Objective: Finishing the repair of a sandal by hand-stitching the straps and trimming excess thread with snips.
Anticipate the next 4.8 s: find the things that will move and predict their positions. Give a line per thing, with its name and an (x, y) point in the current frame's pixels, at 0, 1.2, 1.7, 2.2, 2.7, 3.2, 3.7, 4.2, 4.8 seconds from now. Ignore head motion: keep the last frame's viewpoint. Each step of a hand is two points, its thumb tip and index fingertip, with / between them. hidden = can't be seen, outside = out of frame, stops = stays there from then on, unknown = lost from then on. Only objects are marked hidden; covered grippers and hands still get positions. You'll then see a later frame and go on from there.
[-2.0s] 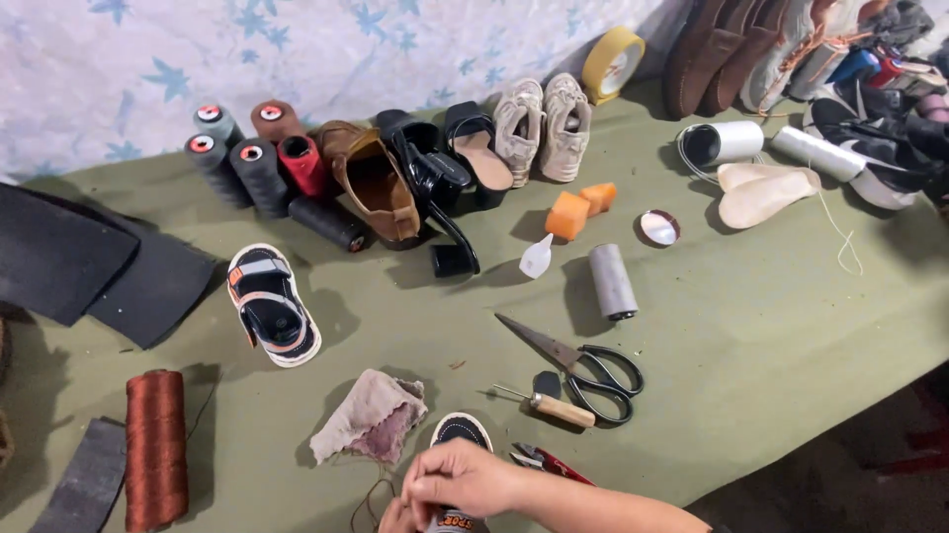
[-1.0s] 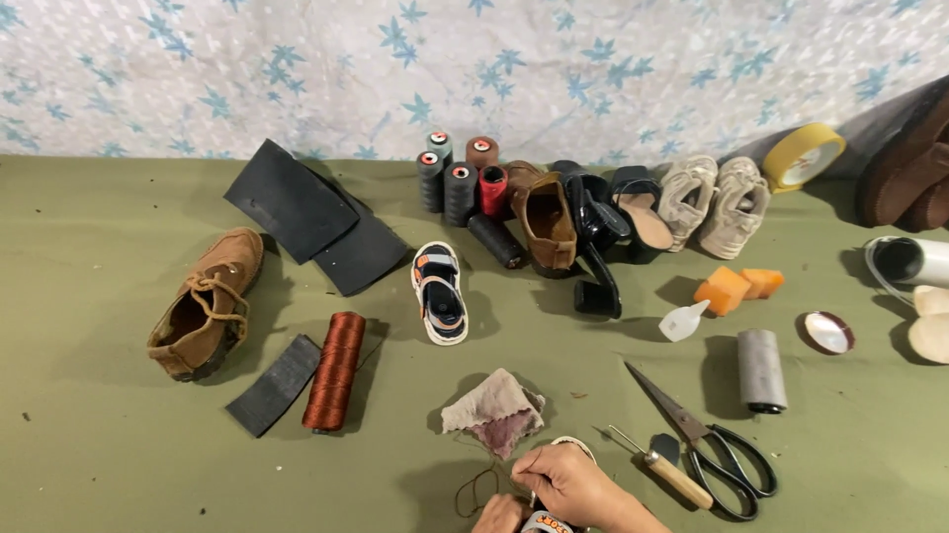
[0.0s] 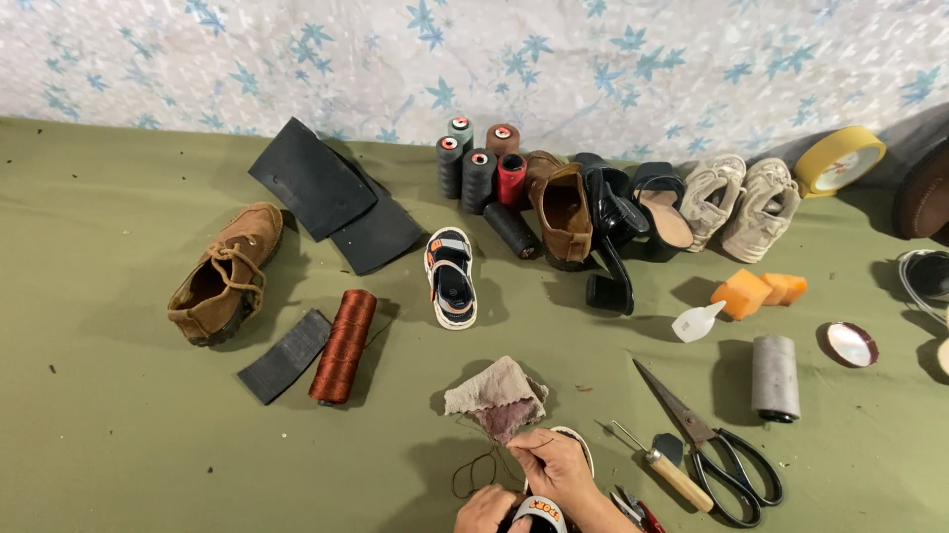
navy child's sandal with grey straps and white sole: (549, 500) (553, 505) (546, 493) (540, 503) (535, 496) (541, 502) (499, 487) (496, 487) (529, 485)
wooden-handled stitching awl: (667, 472) (667, 472) (667, 472) (667, 472) (667, 472) (670, 464) (625, 521) (571, 514) (580, 514)
loose length of brown thread: (476, 472) (483, 457) (477, 455) (493, 441) (464, 457) (465, 448) (458, 454) stops
left hand: (531, 506)/(521, 512) (511, 488)/(519, 495) (526, 463)/(526, 478) (504, 453)/(510, 465) (458, 461)/(452, 455) (540, 503)/(537, 510) (457, 494)/(458, 510) (461, 508)/(448, 467) outside/(521, 522)
right hand: (513, 448)/(510, 445) (557, 511)/(551, 512) (543, 480)/(539, 484) (545, 483)/(540, 490) (634, 479)/(638, 464) (657, 488)/(677, 457) outside/(611, 502) (565, 528)/(561, 492) (584, 524)/(572, 492)

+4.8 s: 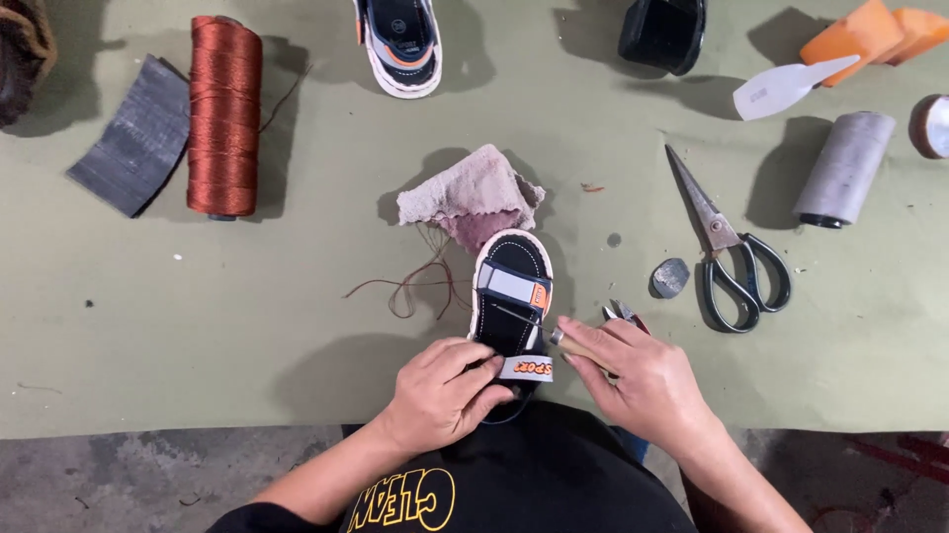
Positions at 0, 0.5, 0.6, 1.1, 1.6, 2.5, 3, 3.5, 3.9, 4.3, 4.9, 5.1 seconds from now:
wooden-handled stitching awl: (569, 343) (553, 332) (554, 331) (549, 329) (552, 315) (541, 299) (534, 282) (539, 301) (531, 307) (529, 319) (535, 337) (544, 351)
left hand: (511, 392)/(499, 361) (497, 375)/(498, 359) (488, 367)/(493, 351) (474, 344)/(468, 259) (474, 338)/(482, 260) (476, 337)/(485, 259) (474, 339)/(485, 265) (476, 341)/(487, 262) (473, 341)/(486, 263) (474, 339)/(488, 262) (471, 355)/(488, 317) (518, 425)/(528, 385)
right hand: (573, 354)/(563, 322) (560, 342)/(544, 314) (561, 341)/(546, 315) (564, 339)/(545, 320) (571, 339)/(553, 310) (567, 329)/(545, 306) (550, 312)/(531, 298) (548, 322)/(526, 304) (546, 323)/(524, 308) (535, 323)/(517, 298) (551, 332)/(531, 306) (541, 344)/(537, 322)

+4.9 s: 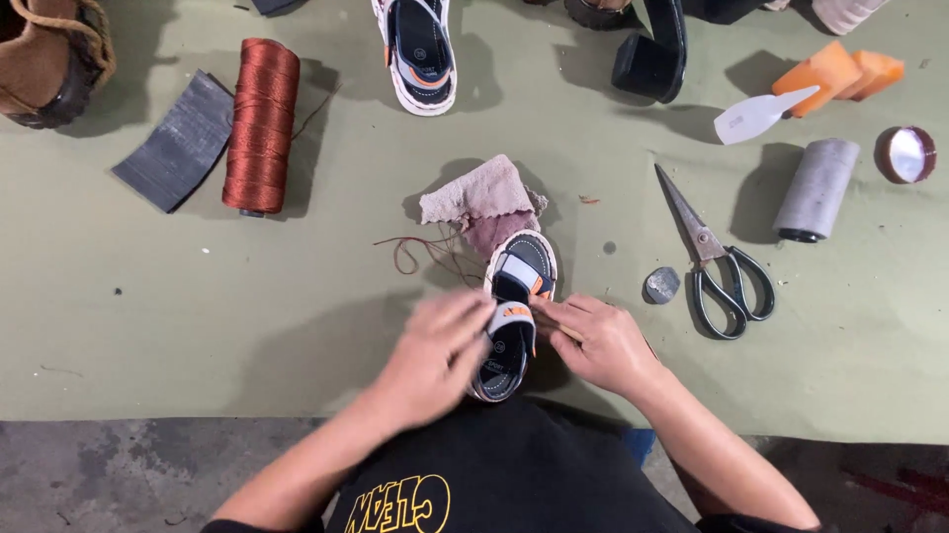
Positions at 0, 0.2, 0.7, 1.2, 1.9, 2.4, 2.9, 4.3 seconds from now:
navy child's sandal with grey straps and white sole: (512, 314) (516, 324) (510, 323) (523, 328) (524, 329) (522, 331) (519, 330) (499, 337)
wooden-handled stitching awl: (543, 320) (551, 331) (541, 328) (563, 335) (565, 333) (564, 332) (568, 334) (546, 350)
left hand: (482, 343)/(498, 307) (524, 410)/(534, 372) (544, 393)/(523, 390) (477, 300)/(486, 304) (484, 298)/(473, 281) (488, 292)/(481, 277) (471, 295)/(454, 257) (466, 296)/(479, 303)
right hand: (554, 329)/(537, 304) (545, 338)/(542, 317) (537, 335)/(531, 306) (557, 341)/(557, 318) (561, 342)/(560, 318) (557, 340)/(556, 316) (559, 348)/(564, 322) (537, 368)/(551, 346)

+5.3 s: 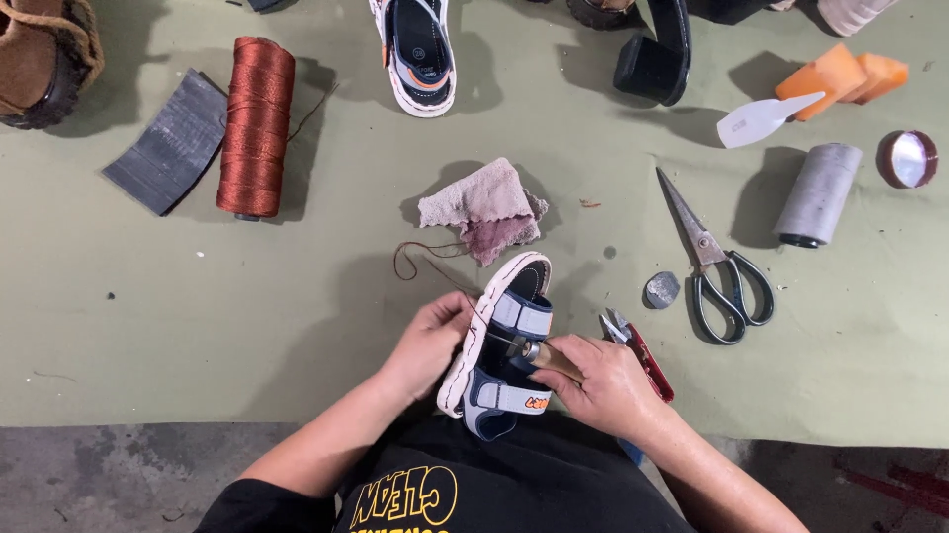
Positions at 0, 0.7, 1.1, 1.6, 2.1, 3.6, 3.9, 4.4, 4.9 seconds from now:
navy child's sandal with grey straps and white sole: (497, 343) (496, 351) (495, 351) (495, 356) (495, 358) (493, 341) (485, 326) (479, 327) (489, 329)
wooden-handled stitching awl: (544, 355) (544, 361) (542, 360) (541, 375) (541, 386) (583, 384) (621, 347) (634, 308) (634, 308)
loose length of brown thread: (427, 261) (421, 260) (421, 260) (421, 260) (421, 260) (454, 262) (435, 260) (435, 260) (418, 262)
left hand: (478, 310)/(479, 320) (480, 298)/(533, 324) (489, 315)/(528, 249) (512, 324)/(539, 285) (516, 325)/(545, 294) (506, 306)/(539, 268) (465, 258)/(487, 242) (475, 337)/(429, 302) (464, 340)/(432, 317)
right hand: (533, 374)/(548, 351) (533, 384)/(550, 360) (534, 381)/(551, 356) (535, 394)/(552, 378) (540, 400)/(560, 412) (582, 398)/(575, 400) (618, 364)/(618, 353) (521, 333)/(508, 322) (496, 338)/(498, 339)

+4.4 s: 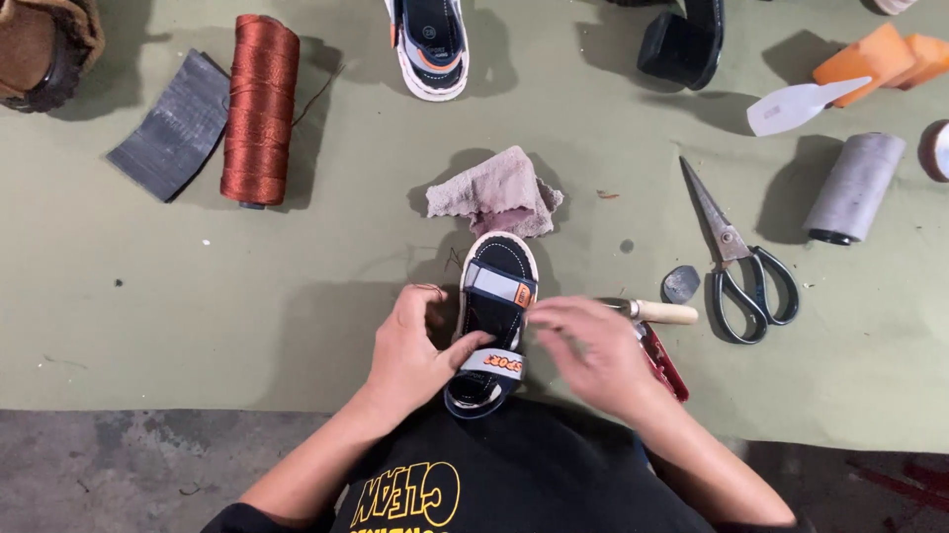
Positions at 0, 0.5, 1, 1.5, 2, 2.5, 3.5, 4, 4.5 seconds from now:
navy child's sandal with grey straps and white sole: (492, 323) (503, 325) (501, 328) (510, 332) (505, 341) (526, 343) (523, 342) (521, 342) (489, 333)
loose length of brown thread: (449, 266) (431, 257) (426, 251) (440, 244) (426, 267) (441, 273) (451, 297) (433, 288) (416, 277)
left hand: (488, 333)/(441, 295) (477, 336)/(445, 311) (476, 320)/(469, 280) (474, 307)/(474, 304) (487, 322)/(489, 327) (505, 341)/(507, 345) (525, 347)/(528, 347) (505, 332)/(519, 331) (492, 299)/(500, 299)
right hand: (536, 331)/(523, 319) (510, 333)/(511, 334) (508, 333)/(517, 335) (508, 340)/(518, 349) (508, 338)/(517, 340) (534, 339)/(528, 337) (542, 342)/(515, 339) (539, 334)/(532, 345) (526, 300)/(514, 295)

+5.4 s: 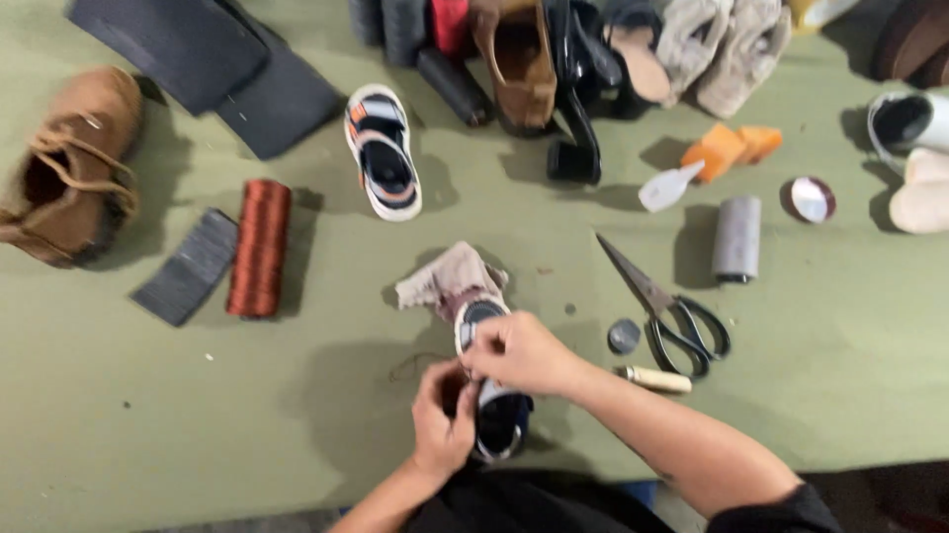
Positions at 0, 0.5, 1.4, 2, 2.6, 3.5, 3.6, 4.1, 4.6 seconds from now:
navy child's sandal with grey straps and white sole: (494, 379) (492, 375) (495, 395) (510, 382) (512, 393) stops
loose length of brown thread: (418, 367) (445, 364) (488, 368) (511, 378) (482, 369) (370, 308) (374, 307) (392, 312) (391, 313)
left hand: (470, 385)/(464, 366) (482, 386)/(472, 360) (497, 374)/(500, 372) (472, 388)/(474, 347) (469, 358)/(476, 372) (428, 350)/(417, 341) (459, 368)/(454, 371) (477, 361)/(477, 364) (463, 359)/(467, 365)
right hand: (468, 356)/(490, 368) (572, 347)/(578, 396) (471, 386)/(476, 387) (546, 379)/(538, 402) (514, 444)/(548, 433) (526, 441)/(551, 443) (525, 443)/(547, 443) (517, 430)/(557, 437) (520, 442)/(545, 443)

